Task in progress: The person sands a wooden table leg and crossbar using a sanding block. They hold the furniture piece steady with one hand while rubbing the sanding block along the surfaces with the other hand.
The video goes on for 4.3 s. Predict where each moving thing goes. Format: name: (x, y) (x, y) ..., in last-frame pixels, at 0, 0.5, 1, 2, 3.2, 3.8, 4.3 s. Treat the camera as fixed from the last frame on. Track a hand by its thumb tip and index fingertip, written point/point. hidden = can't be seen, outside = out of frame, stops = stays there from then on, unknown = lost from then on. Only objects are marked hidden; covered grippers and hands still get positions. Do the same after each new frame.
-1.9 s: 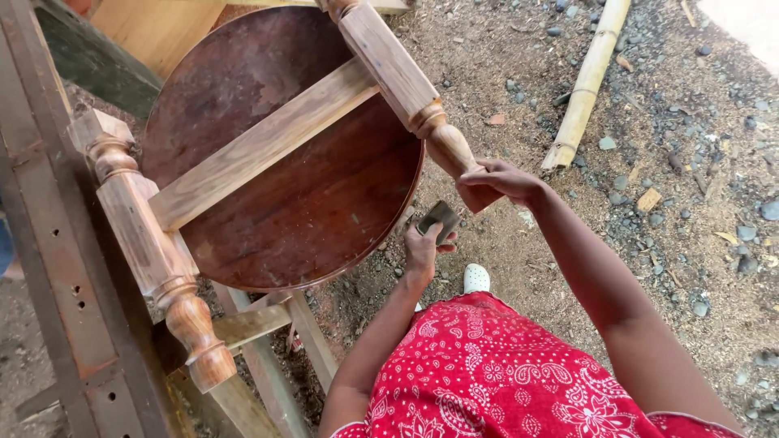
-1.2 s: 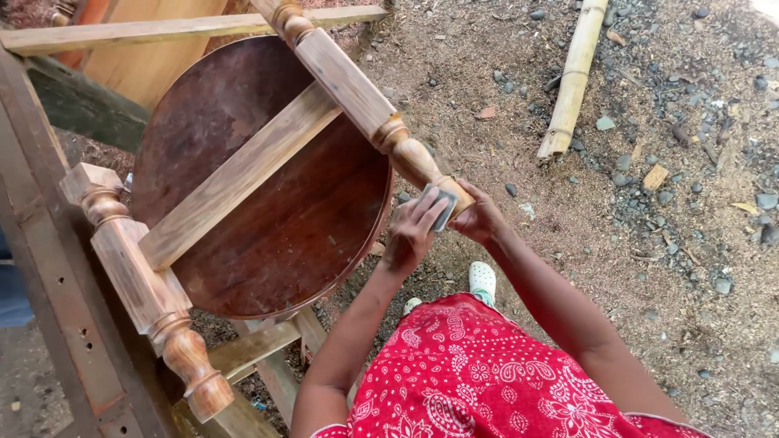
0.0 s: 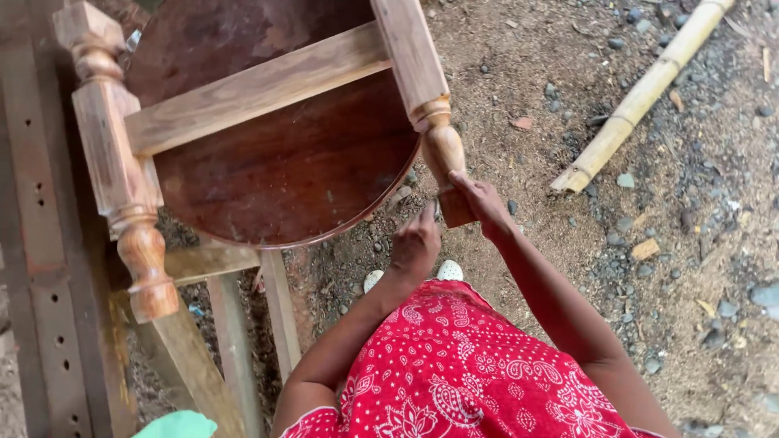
dark grey sanding block: (435, 211) (429, 203) (435, 205) (444, 199) (443, 197) (443, 191) (444, 185)
left hand: (433, 220)/(429, 200) (430, 201)/(436, 214) (439, 203)/(438, 218) (445, 199)/(441, 214) (445, 204)/(435, 206) (441, 195)/(456, 190) (454, 177)/(442, 180)

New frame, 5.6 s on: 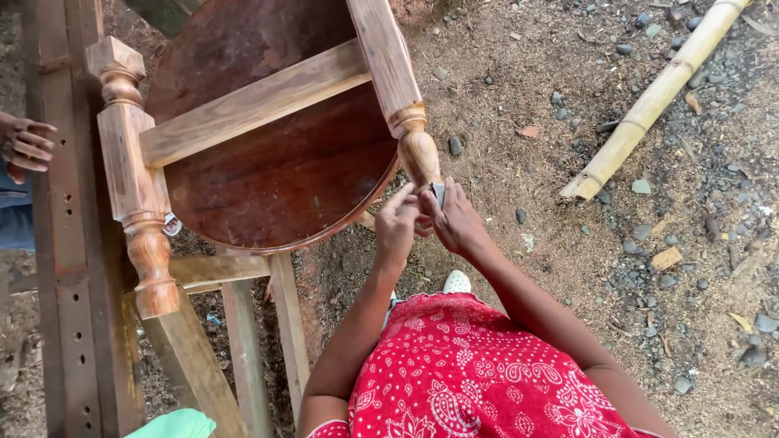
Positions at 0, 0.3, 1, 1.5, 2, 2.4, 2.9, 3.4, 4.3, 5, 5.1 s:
dark grey sanding block: (437, 195) (447, 189) (445, 173) (424, 107) (374, 29) (408, 80) outside (397, 90) (378, 76) (385, 46) (387, 47)
left hand: (417, 203)/(413, 183) (418, 157)/(394, 148) (418, 141)/(381, 128) (402, 71)/(374, 48) (393, 91)/(371, 68) (389, 96)/(370, 82) (390, 94)/(372, 86) (446, 141)/(393, 132) (461, 181)/(402, 156) stops
right hand: (428, 195)/(452, 181) (447, 170)/(427, 182) (445, 152)/(427, 164) (433, 98)/(419, 93) (366, 31)/outside (401, 76)/(392, 44) outside (391, 91)/(366, 68) (375, 96)/(368, 93) (378, 63)/(369, 58) (382, 62)/(370, 56)

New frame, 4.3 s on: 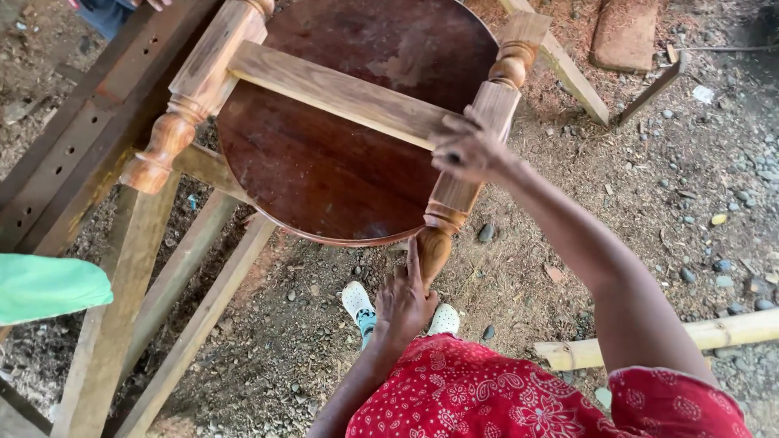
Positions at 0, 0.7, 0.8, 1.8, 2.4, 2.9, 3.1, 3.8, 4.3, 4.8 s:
dark grey sanding block: (452, 157) (477, 142) (477, 144) (473, 151) (483, 138) (524, 70) (522, 70) (513, 65) (504, 63) (503, 68)
left hand: (432, 295)/(406, 237) (433, 295)/(409, 238) (432, 296)/(408, 238) (443, 275)/(417, 221) (446, 121)/(433, 108) (445, 111)/(432, 120) (440, 110)/(429, 122) (435, 115)/(426, 125) stops
right hand: (435, 171)/(435, 160) (460, 149)/(457, 138) (463, 151)/(459, 139) (457, 158)/(456, 140) (466, 139)/(468, 124) (513, 70)/(515, 56) (517, 80)/(517, 51) (511, 67)/(512, 42) (499, 69)/(503, 42) (501, 72)/(501, 49)

